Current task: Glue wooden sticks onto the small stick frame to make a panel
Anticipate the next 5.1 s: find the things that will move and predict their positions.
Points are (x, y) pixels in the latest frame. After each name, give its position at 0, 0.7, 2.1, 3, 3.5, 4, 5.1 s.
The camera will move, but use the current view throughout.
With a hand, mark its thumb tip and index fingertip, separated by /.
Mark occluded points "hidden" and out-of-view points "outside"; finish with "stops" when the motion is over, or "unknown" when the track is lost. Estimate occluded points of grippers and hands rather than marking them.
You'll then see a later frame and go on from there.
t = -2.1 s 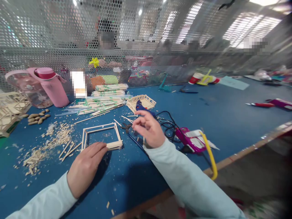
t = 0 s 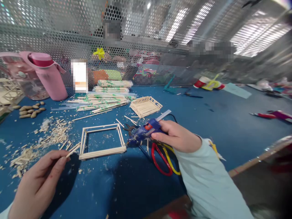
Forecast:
blue hot glue gun: (146, 131) (146, 130) (101, 136) (155, 102) (153, 103) (153, 105) (150, 113)
thin wooden stick: (69, 154) (69, 149) (63, 145) (104, 146) (107, 147) (107, 147) (99, 150)
left hand: (64, 160)/(67, 155) (67, 157)/(69, 148) (62, 148)/(65, 142) (99, 147)/(106, 148) (102, 147)/(110, 149) (102, 147)/(110, 150) (81, 158)/(83, 149)
right hand: (150, 134)/(147, 135) (152, 133)/(150, 135) (104, 139)/(104, 136) (157, 106)/(152, 104) (154, 107)/(152, 98) (155, 109)/(151, 101) (109, 151)/(101, 147)

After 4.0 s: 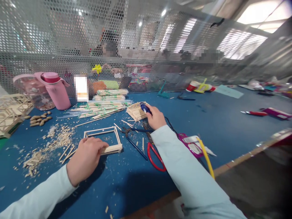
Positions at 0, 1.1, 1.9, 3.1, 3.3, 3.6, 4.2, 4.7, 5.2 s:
blue hot glue gun: (146, 109) (144, 117) stops
thin wooden stick: (106, 147) (100, 149) (104, 149) stops
thin wooden stick: (92, 122) (92, 122) (92, 122) (92, 122) (92, 122) (94, 120) (96, 120) (104, 138) (103, 142)
left hand: (102, 147)/(109, 150) (83, 157)/(86, 148) (89, 155)/(94, 149) (82, 166)/(82, 153) (71, 155)/(69, 146) (77, 126)/(77, 128) (83, 124)/(81, 119) (84, 139)/(89, 138) (80, 152)/(82, 146)
right hand: (147, 113)/(144, 106) (107, 150)/(100, 147) (118, 146)/(117, 144) (126, 144)/(121, 145) (128, 142)/(124, 142) (134, 135)/(136, 140) (131, 137)/(130, 136) (120, 137)/(116, 135) (122, 139)/(117, 141)

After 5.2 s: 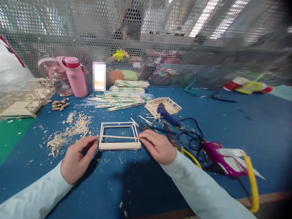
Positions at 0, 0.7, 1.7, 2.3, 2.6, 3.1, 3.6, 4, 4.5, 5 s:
blue-handled cutting pliers: (150, 128) (150, 128) (150, 128) (150, 128) (150, 128) (150, 128) (150, 128) (150, 128) (153, 131) (172, 121)
thin wooden stick: (119, 137) (120, 142) (124, 141) (121, 142) (121, 143) (121, 143) (130, 147) (130, 145) (129, 128) (151, 164)
left hand: (97, 144)/(99, 138) (98, 147)/(101, 143) (98, 148)/(99, 144) (98, 146)/(100, 143) (100, 148)/(101, 142) (101, 149)/(100, 144) (125, 152)/(129, 145) (130, 147)/(131, 153) (127, 134)/(127, 140) (141, 162)/(140, 170)
right hand: (143, 138)/(136, 139) (142, 141)/(137, 142) (150, 139)/(145, 134) (145, 141)/(141, 143) (145, 141)/(141, 144) (143, 142)/(141, 145) (138, 147)/(132, 147) (138, 150)/(131, 148) (153, 138)/(155, 141) (198, 145)/(192, 147)

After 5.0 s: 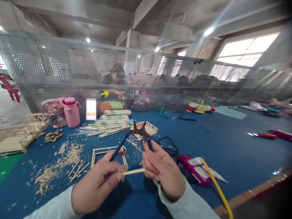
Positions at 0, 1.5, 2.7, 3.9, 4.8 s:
blue-handled cutting pliers: (136, 137) (120, 150) (120, 155) (137, 149) (137, 149)
thin wooden stick: (129, 173) (104, 143) (106, 156) hidden (108, 163)
left hand: (121, 170)/(122, 179) (104, 145)/(105, 155) (112, 151)/(110, 167) (114, 164)/(122, 149) (90, 168)/(94, 165)
right hand: (146, 149)/(149, 153) (134, 161)/(120, 145) (127, 162)/(123, 153) (126, 162)/(122, 163) (126, 158)/(122, 163)

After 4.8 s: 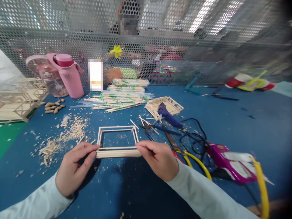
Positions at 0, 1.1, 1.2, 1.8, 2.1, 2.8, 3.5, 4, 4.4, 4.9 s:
blue hot glue gun: (168, 117) (168, 117) (168, 117) (168, 117) (168, 117) (165, 112) (180, 104) (174, 131) (167, 141) (167, 141)
thin wooden stick: (117, 148) (118, 148) (118, 148) (118, 149) (122, 148) (119, 149) (122, 150) (107, 130) (89, 145) (94, 144)
left hand: (94, 152)/(101, 147) (98, 152)/(98, 149) (94, 151)/(96, 149) (94, 156)/(103, 148) (116, 158)/(120, 152) (116, 156)/(121, 154) (115, 151)/(119, 157) (105, 135)/(107, 135) (88, 151)/(89, 145) (91, 153)/(92, 148)
right hand: (141, 144)/(136, 149) (140, 150)/(136, 145) (140, 150)/(136, 145) (140, 150)/(136, 145) (140, 153)/(136, 143) (171, 121)/(168, 112) (174, 109)/(173, 112) (179, 140)/(178, 149) (173, 149)/(172, 155) (173, 148)/(173, 153)

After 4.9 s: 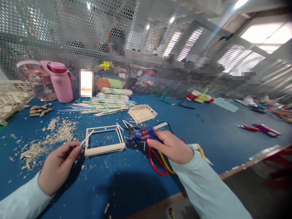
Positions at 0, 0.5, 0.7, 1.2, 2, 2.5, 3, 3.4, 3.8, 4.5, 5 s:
blue hot glue gun: (143, 135) (143, 135) (145, 130) (104, 138) (103, 137) (141, 112) (149, 111) (147, 112) (143, 117) (144, 119) (144, 119)
thin wooden stick: (83, 142) (83, 142) (79, 139) (72, 134) (74, 136) (97, 137) (107, 144) (108, 144) (107, 145) (102, 145) (106, 144)
left hand: (81, 148)/(81, 146) (81, 148)/(81, 145) (79, 144)/(78, 142) (71, 139)/(72, 138) (73, 140)/(74, 139) (93, 138)/(96, 140) (104, 142)/(106, 146) (104, 141)/(106, 149) (104, 138)/(108, 139) (86, 152)/(81, 145) (88, 154)/(85, 150)
right hand: (146, 138)/(147, 144) (146, 137)/(149, 144) (147, 134)/(148, 142) (109, 144)/(104, 142) (107, 141)/(108, 145) (141, 116)/(141, 124) (148, 115)/(147, 112) (147, 116)/(146, 112) (144, 121)/(143, 113) (109, 155)/(103, 144) (119, 153)/(122, 136)

